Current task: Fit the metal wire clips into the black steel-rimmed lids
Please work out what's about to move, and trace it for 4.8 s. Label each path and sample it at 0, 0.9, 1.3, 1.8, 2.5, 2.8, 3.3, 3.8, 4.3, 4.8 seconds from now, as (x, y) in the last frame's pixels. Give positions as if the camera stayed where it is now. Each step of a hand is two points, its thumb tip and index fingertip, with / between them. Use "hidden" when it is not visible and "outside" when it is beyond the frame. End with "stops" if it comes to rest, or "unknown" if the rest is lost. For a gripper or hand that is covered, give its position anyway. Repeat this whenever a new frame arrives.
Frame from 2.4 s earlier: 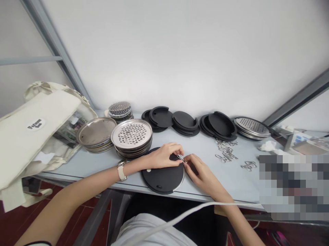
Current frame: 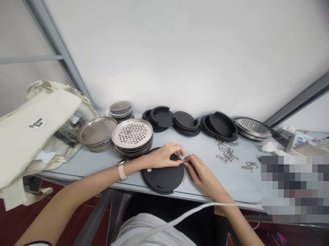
left hand: (181, 162)/(184, 158) (181, 161)/(182, 158) (182, 162)/(181, 156) (182, 162)/(181, 158) (179, 156)/(178, 157) (179, 155)/(178, 158) (181, 159)/(178, 161) (181, 157)/(177, 160) (182, 159)/(177, 159) (183, 162)/(182, 157)

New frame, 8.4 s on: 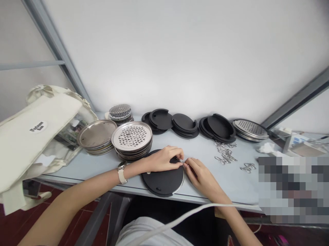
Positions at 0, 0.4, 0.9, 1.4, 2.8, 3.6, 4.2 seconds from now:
left hand: (182, 164)/(182, 161) (182, 164)/(183, 162) (182, 165)/(183, 163) (182, 166)/(185, 162) (179, 156)/(183, 160) (182, 164)/(186, 158) (180, 163)/(185, 160)

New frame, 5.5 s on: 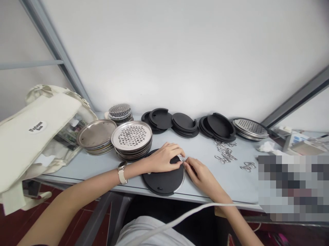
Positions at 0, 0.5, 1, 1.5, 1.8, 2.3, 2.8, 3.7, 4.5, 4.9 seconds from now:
left hand: (181, 162)/(185, 159) (181, 155)/(183, 158) (178, 154)/(181, 157) (181, 163)/(181, 158) (181, 162)/(182, 160) stops

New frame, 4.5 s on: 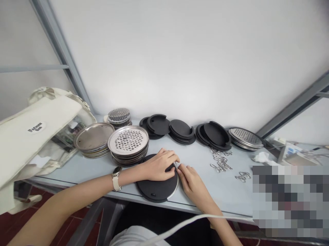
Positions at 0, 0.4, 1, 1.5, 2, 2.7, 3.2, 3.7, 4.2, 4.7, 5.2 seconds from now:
left hand: (174, 168)/(179, 164) (174, 169)/(177, 167) (173, 170)/(175, 169) (174, 169)/(175, 169) (174, 169)/(176, 168) (174, 169)/(178, 164) (173, 168)/(178, 165) (173, 168)/(178, 167) (176, 164)/(178, 167) (175, 161)/(176, 164) (170, 160)/(172, 162)

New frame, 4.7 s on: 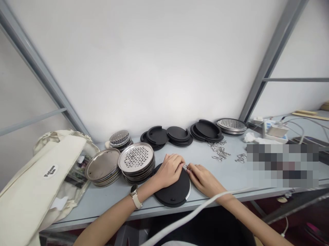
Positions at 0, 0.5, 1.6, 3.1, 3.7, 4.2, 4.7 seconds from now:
left hand: (182, 164)/(184, 166) (178, 164)/(180, 166) (185, 172)/(187, 162) stops

